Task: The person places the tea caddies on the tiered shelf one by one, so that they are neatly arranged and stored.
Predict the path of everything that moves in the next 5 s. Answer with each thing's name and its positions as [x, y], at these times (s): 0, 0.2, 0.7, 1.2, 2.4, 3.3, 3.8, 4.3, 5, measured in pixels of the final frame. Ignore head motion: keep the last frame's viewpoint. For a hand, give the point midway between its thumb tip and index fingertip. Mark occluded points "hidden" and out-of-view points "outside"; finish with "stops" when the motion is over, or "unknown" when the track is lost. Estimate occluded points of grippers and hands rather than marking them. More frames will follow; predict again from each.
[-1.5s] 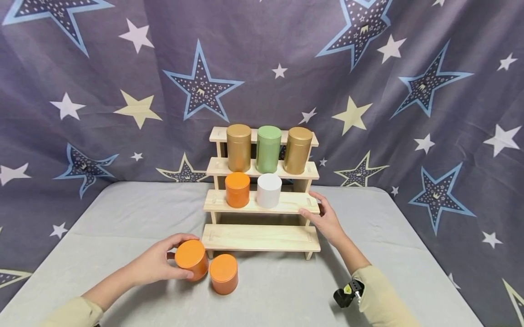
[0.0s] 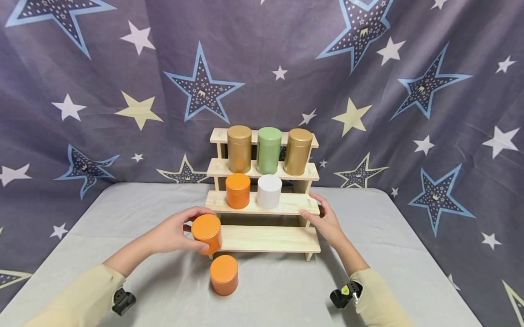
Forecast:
short orange tea caddy: [207, 233] [211, 232] [224, 230] [231, 229] [234, 231] stops
left hand: [208, 229] [211, 227] [224, 224] [231, 223] [233, 224] [217, 237] [217, 247] [222, 263] [226, 270]

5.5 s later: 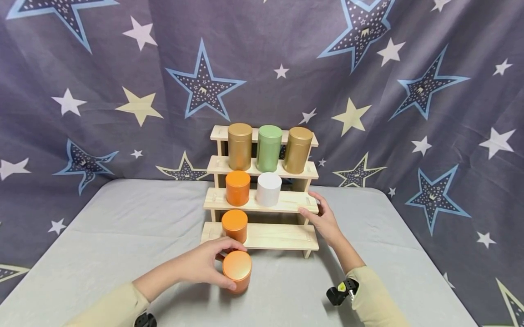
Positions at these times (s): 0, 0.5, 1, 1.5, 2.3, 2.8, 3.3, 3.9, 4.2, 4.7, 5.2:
short orange tea caddy: [237, 272] [253, 260] [266, 247] [276, 234] [276, 224] [273, 224] [271, 226] [270, 227] [269, 227] [269, 228] hidden
left hand: [236, 267] [252, 256] [266, 243] [276, 230] [276, 220] [272, 222] [271, 224] stops

